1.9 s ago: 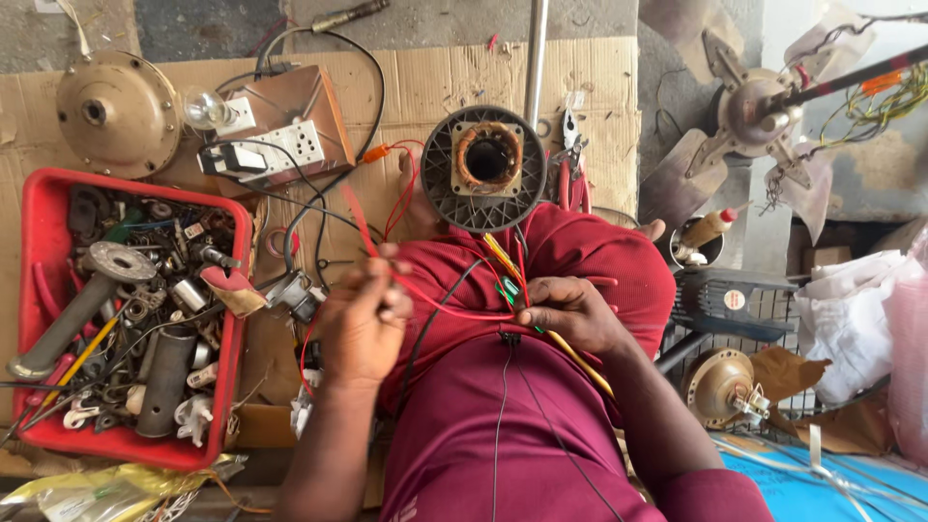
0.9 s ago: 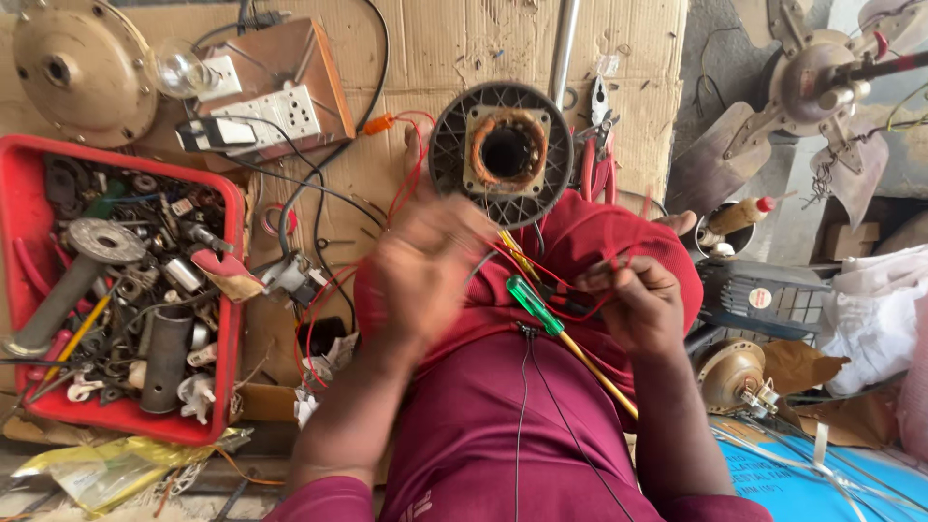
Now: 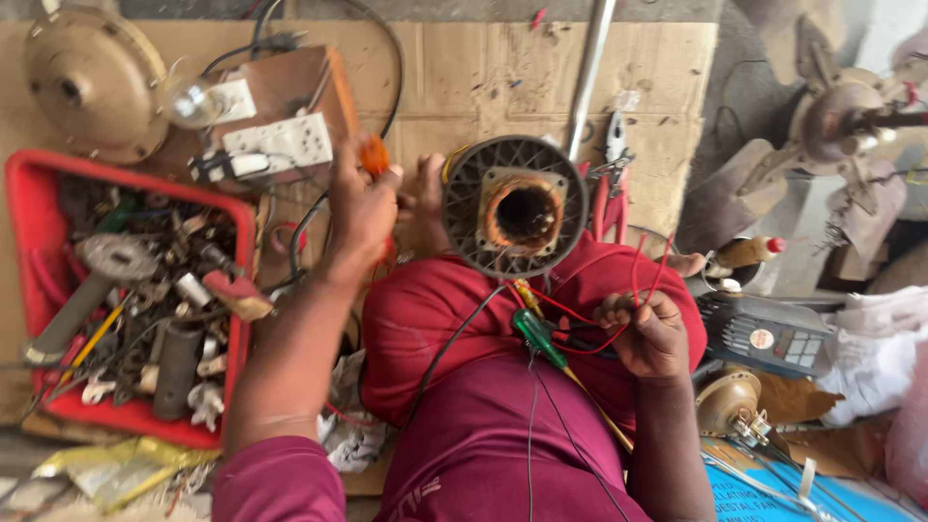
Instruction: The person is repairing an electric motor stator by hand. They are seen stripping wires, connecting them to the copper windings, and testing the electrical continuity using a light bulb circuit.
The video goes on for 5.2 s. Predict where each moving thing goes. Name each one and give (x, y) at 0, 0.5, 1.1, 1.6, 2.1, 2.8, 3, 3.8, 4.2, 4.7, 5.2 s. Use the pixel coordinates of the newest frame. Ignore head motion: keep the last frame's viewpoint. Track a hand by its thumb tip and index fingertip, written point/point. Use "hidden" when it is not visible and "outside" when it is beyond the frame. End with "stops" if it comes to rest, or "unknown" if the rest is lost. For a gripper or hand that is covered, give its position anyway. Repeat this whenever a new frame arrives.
orange plug: (374, 157) (298, 141) (313, 143) (308, 152) stops
red test lead wire: (635, 278) (637, 274) (637, 282) (619, 327) (499, 359) (406, 296) (429, 278) (416, 262) (416, 259) stops
red test lead wire: (657, 278) (659, 275) (659, 283) (641, 328) (511, 374) (627, 273) (621, 274) (599, 262) (598, 265) stops
left hand: (401, 162)/(375, 133) (301, 150)/(288, 145) (303, 142)/(302, 144) (305, 184)/(282, 168) (499, 408)/(505, 389) (394, 319)/(400, 321) (410, 300)/(413, 301) (403, 278)/(403, 284) (400, 275)/(401, 285) (398, 272)/(399, 282) (395, 271)/(397, 278)
right hand: (647, 304)/(635, 296) (646, 300)/(637, 293) (647, 302)/(636, 295) (620, 363)/(613, 351) (520, 394)/(515, 377) (632, 303)/(633, 286) (634, 301)/(636, 289) (607, 282)/(612, 276) (604, 285)/(611, 278) stops

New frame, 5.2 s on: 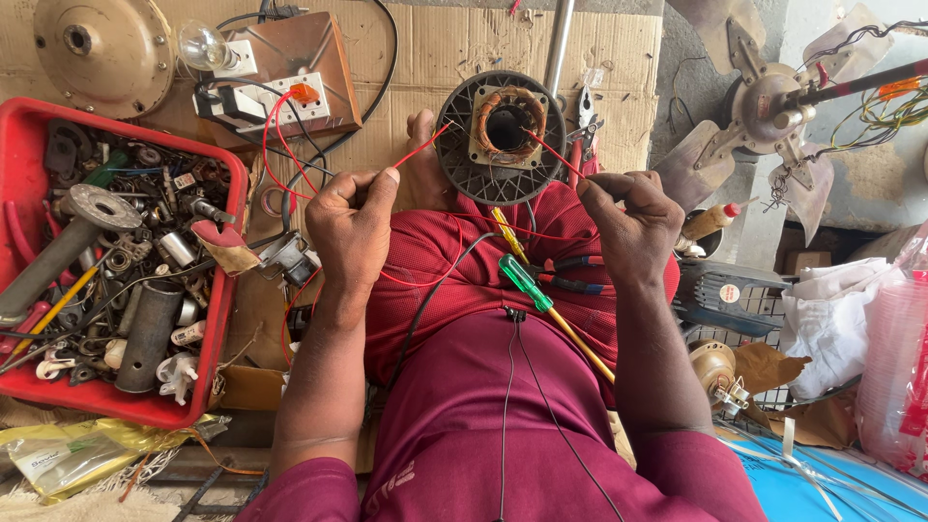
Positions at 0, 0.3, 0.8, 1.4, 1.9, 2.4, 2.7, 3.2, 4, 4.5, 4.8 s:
red test lead wire: (574, 170) (573, 170) (582, 191) (584, 191) (579, 201) (559, 216) (559, 215) (564, 219) (593, 233) (600, 228) (602, 229)
right hand: (584, 189)/(590, 181) (583, 189)/(588, 181) (592, 208)/(600, 201) (590, 209)/(599, 200) (589, 218)/(593, 212) (569, 236)/(575, 222) (570, 232)/(576, 219) (576, 237)/(582, 227) (601, 253)/(604, 247) (605, 246)/(609, 246) (610, 248)/(613, 246)

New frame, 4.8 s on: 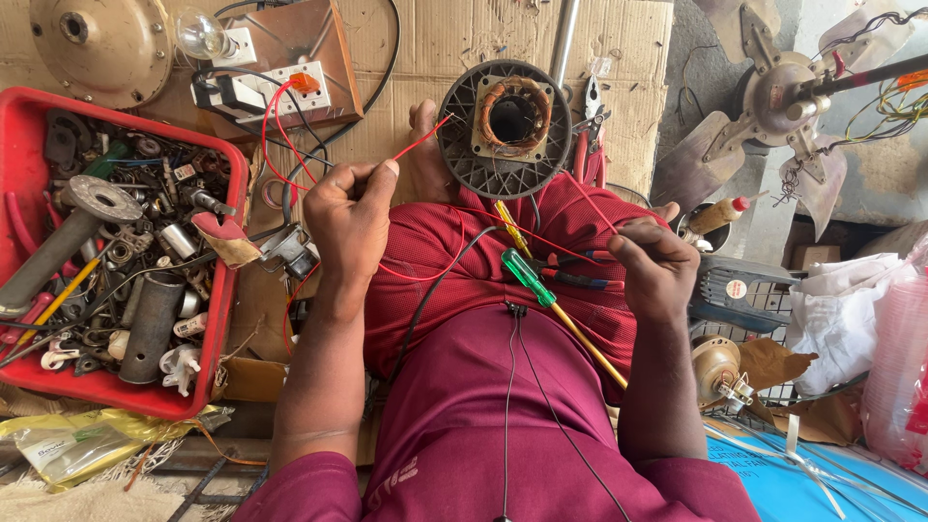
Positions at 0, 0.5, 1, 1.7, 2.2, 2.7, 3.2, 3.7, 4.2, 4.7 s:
red test lead wire: (405, 149) (469, 217) (495, 222) (496, 216) (498, 214) (497, 211) (499, 211) (494, 209) stops
red test lead wire: (608, 223) (633, 196) (626, 181) (587, 163) stops
left hand: (389, 162)/(390, 169) (457, 237)/(461, 238) (485, 237)/(491, 243) (486, 230)/(488, 238) (488, 229)/(491, 237) (489, 226)/(490, 234) (488, 227)/(491, 233) (487, 224)/(488, 232) (485, 224)/(486, 232) (483, 222)/(498, 223)
right hand: (616, 243)/(619, 241) (645, 219)/(645, 215) (639, 200)/(641, 193) (600, 181)/(603, 176) stops

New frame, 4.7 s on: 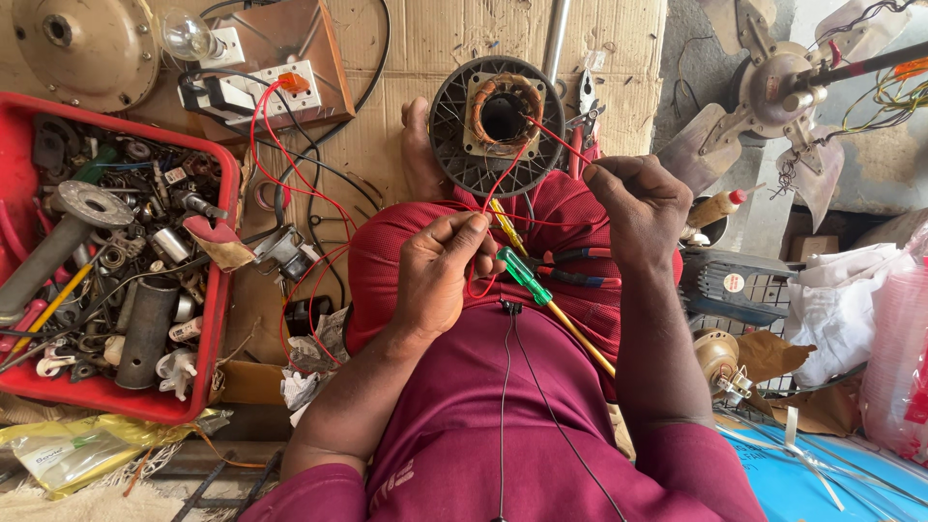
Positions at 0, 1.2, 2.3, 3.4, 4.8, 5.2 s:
red test lead wire: (487, 200) (484, 203) (444, 226) (443, 226) (489, 211) (496, 195)
left hand: (476, 221)/(491, 222) (473, 226)/(486, 225) (431, 245)/(440, 247) (431, 245)/(440, 246) (479, 242)/(490, 239) (491, 220)/(502, 220)

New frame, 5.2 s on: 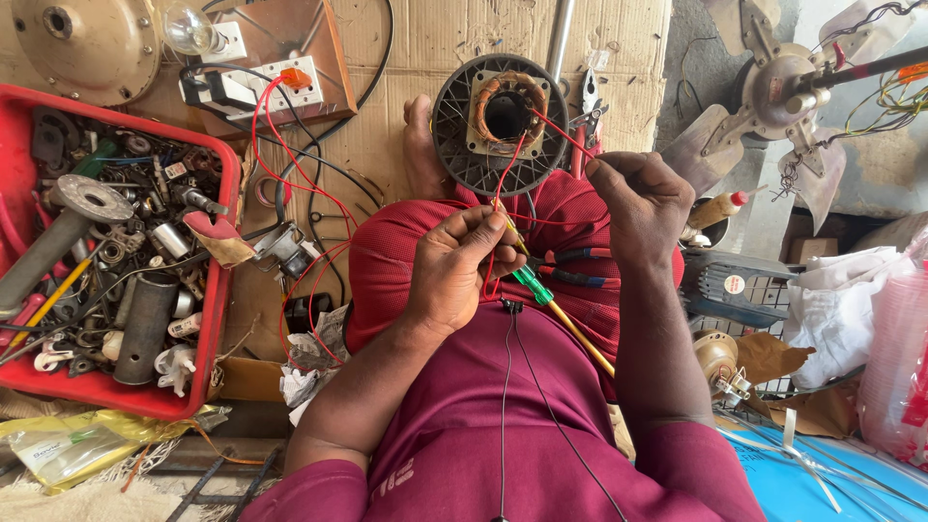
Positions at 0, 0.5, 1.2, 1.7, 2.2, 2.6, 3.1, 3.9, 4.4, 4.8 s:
red test lead wire: (497, 194) (497, 194) (501, 219) stops
red test lead wire: (584, 149) (584, 150) (587, 152) (584, 151) (584, 151) (589, 178) (589, 177) (562, 205) (560, 202) (590, 180)
left hand: (492, 220)/(503, 219) (493, 217)/(504, 221) (494, 245)/(504, 241) stops
right hand: (595, 168)/(600, 164) (594, 170)/(599, 164) (596, 170)/(602, 164) (594, 171)/(600, 165) (596, 172)/(600, 165) (601, 195)/(604, 189) (601, 194)/(604, 189) (572, 219)/(578, 208) (574, 219)/(578, 207) (602, 198)/(607, 193)

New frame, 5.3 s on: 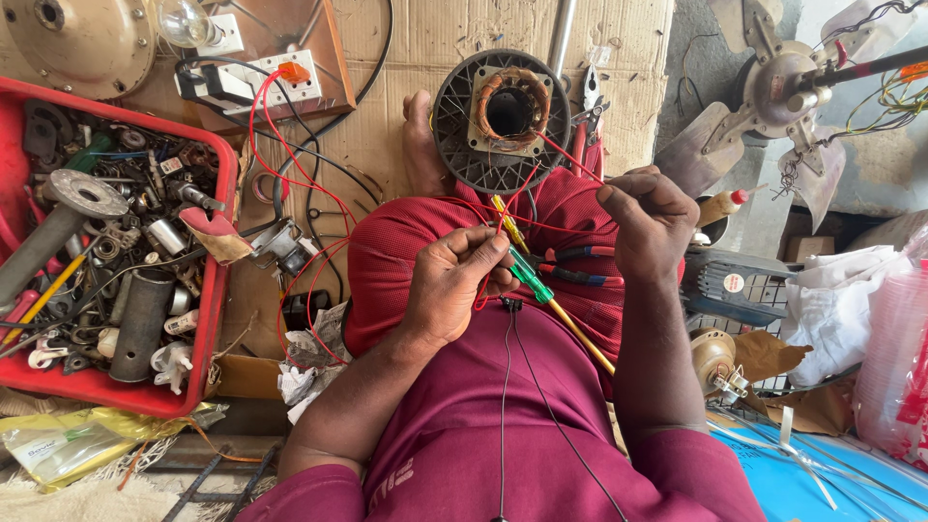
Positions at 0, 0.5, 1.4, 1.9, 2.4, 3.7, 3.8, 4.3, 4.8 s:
red test lead wire: (502, 218) (501, 218) (501, 216) (501, 216) (501, 215) (501, 215) (500, 215) (500, 215) (500, 192)
red test lead wire: (593, 175) (592, 174) (563, 204) (578, 186) (588, 150) stops
left hand: (495, 240)/(504, 236) (494, 241)/(503, 237) (493, 240)/(502, 236) (493, 238)/(504, 237) (495, 239)/(504, 235) (494, 238)/(505, 235) (493, 239)/(503, 235) (494, 238)/(505, 236) (494, 217)/(504, 216)
right hand: (607, 194)/(612, 189) (606, 194)/(612, 188) (574, 218)/(579, 212) (596, 203)/(597, 200) (602, 169)/(603, 165) stops

